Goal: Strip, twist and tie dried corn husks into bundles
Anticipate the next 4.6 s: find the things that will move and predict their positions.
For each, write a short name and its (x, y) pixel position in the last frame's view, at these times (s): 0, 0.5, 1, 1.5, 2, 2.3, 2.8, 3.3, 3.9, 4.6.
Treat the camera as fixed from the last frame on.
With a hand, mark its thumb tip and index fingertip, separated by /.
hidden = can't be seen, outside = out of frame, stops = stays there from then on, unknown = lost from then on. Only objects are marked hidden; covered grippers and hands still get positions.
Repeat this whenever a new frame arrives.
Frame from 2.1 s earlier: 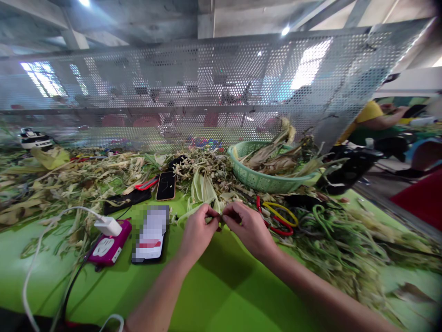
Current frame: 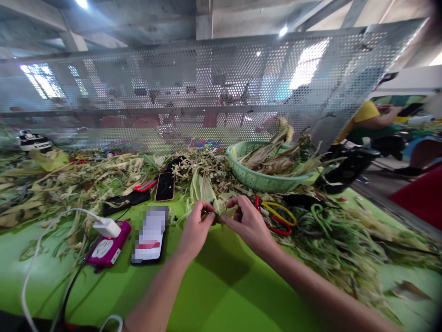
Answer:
small pale green corn husk bundle: (218, 217) (218, 214) (221, 214) (224, 209) (220, 206) (222, 209) (222, 218) (224, 212) (216, 214) (216, 211)
left hand: (215, 212)/(214, 212) (212, 212)/(211, 213) (220, 214)/(222, 220) (218, 212)/(221, 215) (213, 207)/(215, 213) (214, 209)/(219, 214) (232, 225)/(234, 219) (225, 217)/(228, 215) (215, 211)/(208, 205) (219, 210)/(210, 208)
right hand: (224, 216)/(227, 209) (224, 212)/(228, 210) (228, 207)/(227, 208) (234, 198)/(237, 197) (228, 207)/(231, 218) (232, 203)/(231, 203) (226, 212)/(228, 213) (232, 202)/(229, 200) (224, 213)/(226, 214) (222, 220)/(224, 229)

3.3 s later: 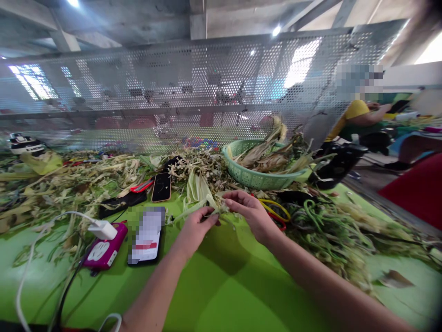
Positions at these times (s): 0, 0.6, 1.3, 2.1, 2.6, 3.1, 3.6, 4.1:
small pale green corn husk bundle: (220, 210) (212, 212) (211, 209) (215, 215) (216, 216) (219, 218) (215, 216) (222, 220)
left hand: (221, 215)/(223, 213) (211, 209)/(203, 204) (214, 209)/(206, 206) (221, 217)/(216, 212) (224, 220)/(220, 215) (226, 223)/(221, 218) (223, 221)/(222, 219) (228, 226)/(225, 224)
right hand: (226, 200)/(224, 198) (219, 211)/(221, 212) (217, 218)/(220, 227) (220, 206)/(224, 211) (220, 208)/(223, 213) (221, 207)/(228, 214) (219, 214)/(220, 213) (223, 207)/(224, 209)

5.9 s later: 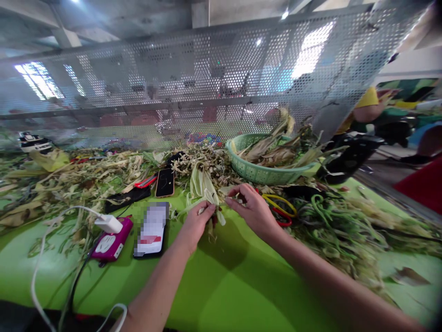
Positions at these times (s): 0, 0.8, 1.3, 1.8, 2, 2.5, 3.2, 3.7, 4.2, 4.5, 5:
small pale green corn husk bundle: (215, 208) (210, 207) (214, 208) (217, 212) (216, 211) (219, 215) (218, 219) (212, 206) (215, 204) (216, 203) (219, 206)
left hand: (217, 203)/(218, 212) (215, 203)/(215, 207) (215, 203)/(217, 211) (220, 210)/(217, 216) (226, 216)/(225, 217) (230, 222)/(226, 224) (226, 228)/(222, 229) (220, 206)/(221, 213) (216, 203)/(219, 206) (222, 208)/(220, 198) (228, 215)/(224, 197)
right hand: (227, 200)/(229, 201) (223, 210)/(229, 214) (222, 210)/(221, 208) (224, 209)/(223, 211) (222, 208)/(223, 210) (224, 206)/(226, 208) (217, 214)/(220, 219) (227, 198)/(224, 198) (231, 194)/(233, 193) (223, 203)/(225, 208) (224, 203)/(227, 211)

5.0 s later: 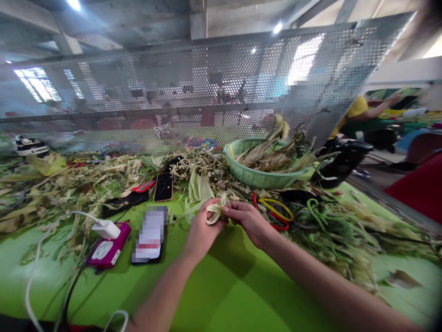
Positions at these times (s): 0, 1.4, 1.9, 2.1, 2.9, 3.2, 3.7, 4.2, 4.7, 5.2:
left hand: (226, 219)/(222, 201) (215, 208)/(213, 206) (215, 208)/(213, 208) (215, 208)/(214, 212) (217, 210)/(214, 211) (212, 206)/(210, 208) (212, 207)/(212, 210) (215, 209)/(212, 209) (213, 209)/(214, 209) (224, 215)/(225, 211)
right hand: (222, 207)/(225, 216) (219, 213)/(221, 215) (218, 215)/(219, 217) (218, 216)/(219, 220) (218, 215)/(225, 222) (216, 213)/(218, 216) (216, 215)/(217, 219) (217, 216)/(216, 219) (219, 209)/(221, 214) (221, 208)/(225, 213)

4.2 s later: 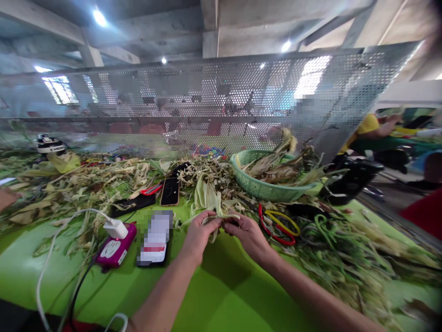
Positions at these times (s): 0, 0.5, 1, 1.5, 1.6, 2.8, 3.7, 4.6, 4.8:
left hand: (222, 218)/(219, 217) (221, 217)/(221, 217) (231, 224)/(231, 220) (219, 216)/(217, 215) (218, 215)/(216, 214) (227, 222)/(224, 219) (228, 226)/(227, 227) (221, 220)/(221, 226) (222, 221)/(221, 227)
right hand: (223, 224)/(222, 227) (226, 217)/(228, 223) (228, 217)/(232, 222) (225, 223)/(226, 223) (226, 224)/(223, 222) (230, 216)/(231, 216) (228, 221)/(228, 223) (229, 218)/(227, 218) (230, 224)/(223, 223)

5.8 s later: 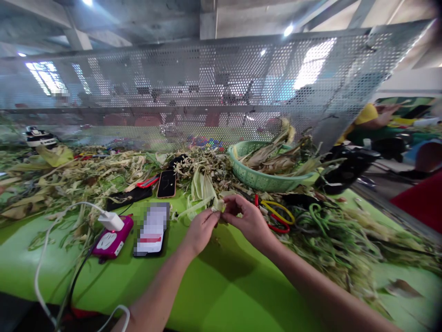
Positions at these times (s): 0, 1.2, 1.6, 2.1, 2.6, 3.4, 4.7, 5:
left hand: (220, 212)/(223, 223) (218, 219)/(226, 220) (223, 217)/(227, 218) (222, 214)/(222, 212) (221, 213)/(221, 211) (222, 213)/(223, 213) (224, 215)/(226, 212) (219, 211)/(220, 209)
right hand: (223, 213)/(222, 202) (225, 214)/(227, 213) (229, 213)/(229, 214) (229, 212)/(229, 211) (230, 216)/(226, 217) (230, 216)/(228, 214) (229, 213)/(229, 211) (228, 210)/(226, 210)

